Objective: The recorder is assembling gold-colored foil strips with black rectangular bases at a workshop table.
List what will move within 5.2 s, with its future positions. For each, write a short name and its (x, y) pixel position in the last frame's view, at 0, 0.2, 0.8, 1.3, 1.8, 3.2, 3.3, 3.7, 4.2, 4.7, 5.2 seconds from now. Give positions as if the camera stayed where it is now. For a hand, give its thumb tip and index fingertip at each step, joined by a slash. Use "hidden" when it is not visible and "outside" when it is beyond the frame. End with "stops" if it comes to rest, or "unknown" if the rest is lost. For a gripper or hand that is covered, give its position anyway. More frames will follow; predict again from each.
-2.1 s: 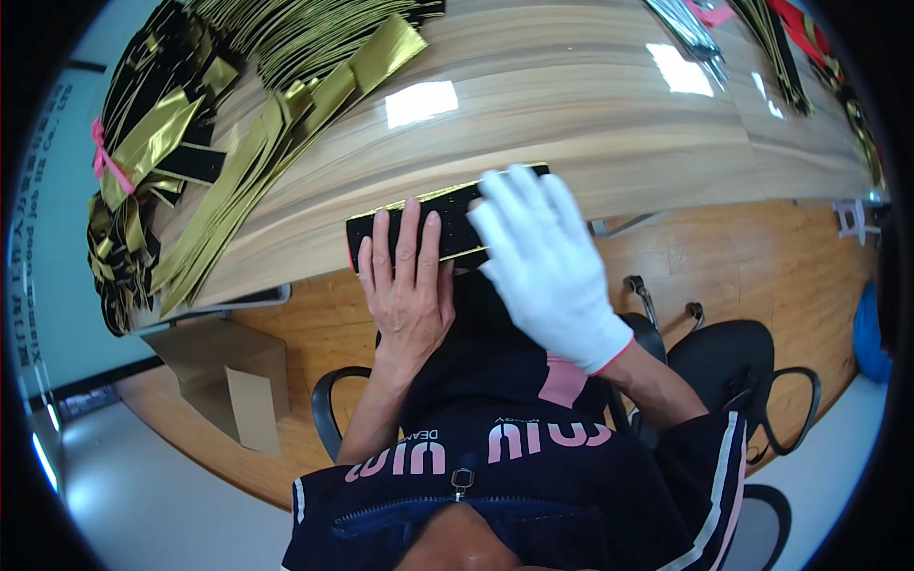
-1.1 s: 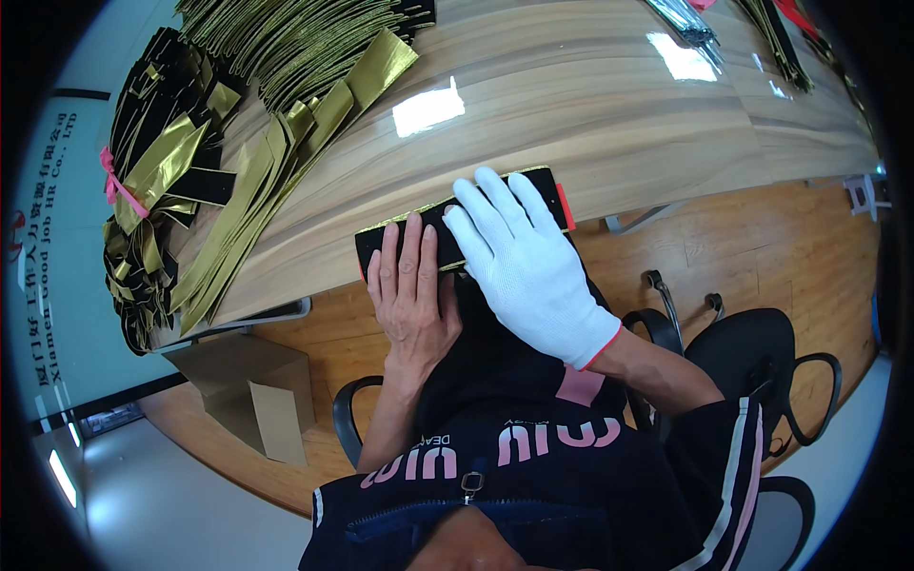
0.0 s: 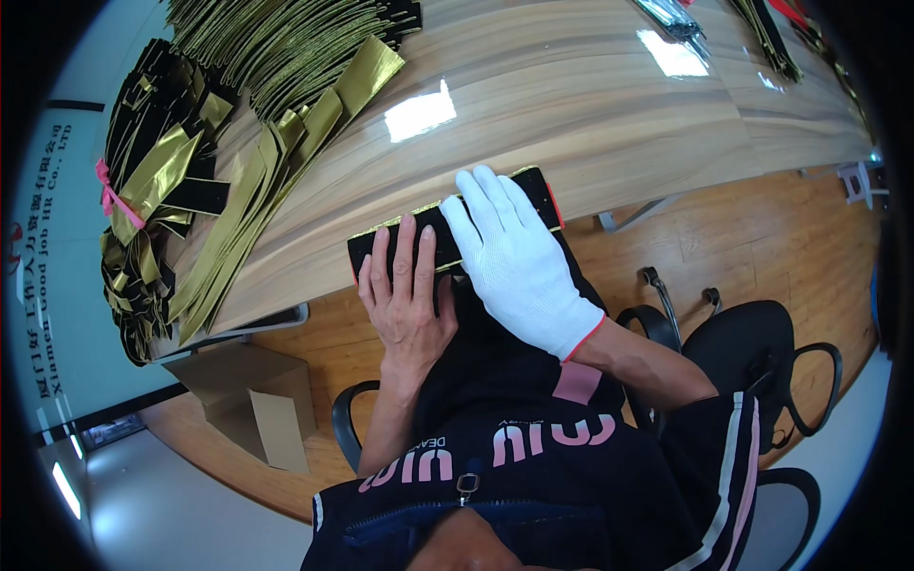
folded black strip with gold edges: (450, 233) (450, 233) (450, 233) (450, 233) (450, 233) (387, 73) outside hidden outside hidden hidden
left hand: (439, 280)/(429, 228) (437, 279)/(428, 227) (434, 278)/(425, 229) (430, 276)/(421, 228) (436, 277)/(431, 229) (368, 287)/(348, 268) (374, 278)/(358, 258) (395, 241)/(385, 215) (400, 243)/(385, 213) (406, 240)/(385, 206) (409, 232)/(390, 203)
right hand: (478, 253)/(456, 198) (485, 250)/(462, 194) (496, 271)/(487, 196) (519, 253)/(507, 184) (556, 245)/(534, 179) (524, 62)/(496, 30) outside unknown

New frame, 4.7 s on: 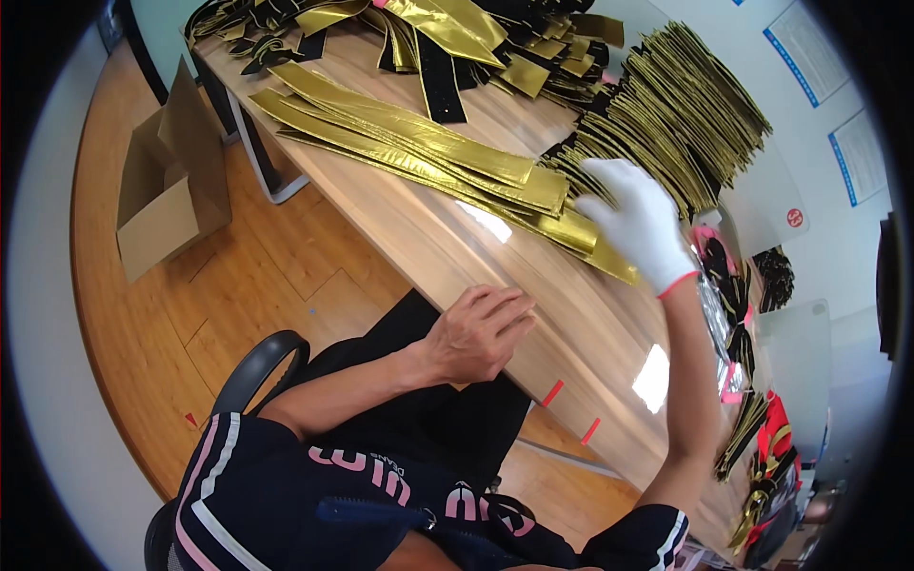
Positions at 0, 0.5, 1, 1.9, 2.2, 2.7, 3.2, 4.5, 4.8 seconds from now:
long gold foil strip with black backing: (407, 126) (406, 116) (479, 215) (525, 346) (522, 350) (517, 354) (533, 367) (553, 398) (556, 402)
left hand: (506, 345)/(530, 318) (513, 344)/(534, 322) (505, 362)/(526, 354) (509, 398)/(540, 380) (495, 396)/(524, 385) (467, 334)/(460, 334) (480, 345)/(468, 344) (468, 345)/(480, 339) (460, 349)/(477, 343)
right hand: (596, 193)/(601, 165) (523, 179)/(527, 172) (635, 344)/(624, 328) (614, 416)/(608, 382) (539, 361)/(536, 322) (529, 362)/(525, 319) (516, 318)/(519, 305) (520, 323)/(520, 314) (523, 323)/(519, 318)

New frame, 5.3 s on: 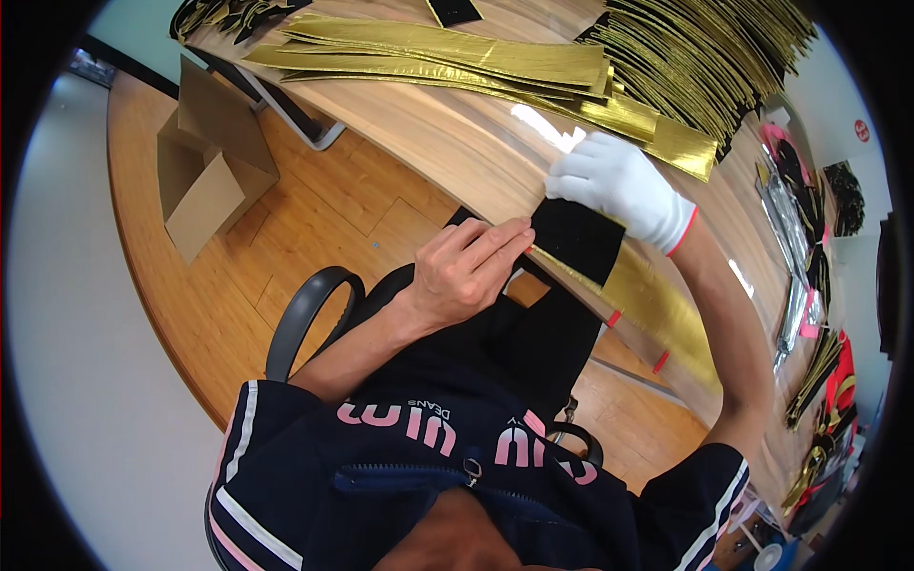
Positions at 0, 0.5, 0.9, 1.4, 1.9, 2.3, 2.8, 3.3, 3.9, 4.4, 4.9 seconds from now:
long gold foil strip with black backing: (631, 283) (622, 304) (622, 304) (613, 305) (621, 312) stops
left hand: (503, 248)/(525, 233) (493, 254)/(524, 236) (500, 255)/(524, 238) (510, 261)/(542, 230) (514, 259)/(568, 236) (517, 261)/(570, 232) (524, 270)/(572, 236) (537, 269)/(571, 233) (509, 267)/(569, 216) (517, 263)/(558, 222) (543, 314)/(574, 275)
right hand: (571, 208)/(558, 193) (578, 212)/(564, 199) (584, 201)/(569, 190) (613, 276)/(612, 237) (596, 333)/(625, 287) (598, 333)/(616, 289) (595, 335)/(610, 291) (540, 337)/(586, 270) (553, 312)/(584, 254) (582, 308)/(587, 255) (588, 312)/(590, 263)

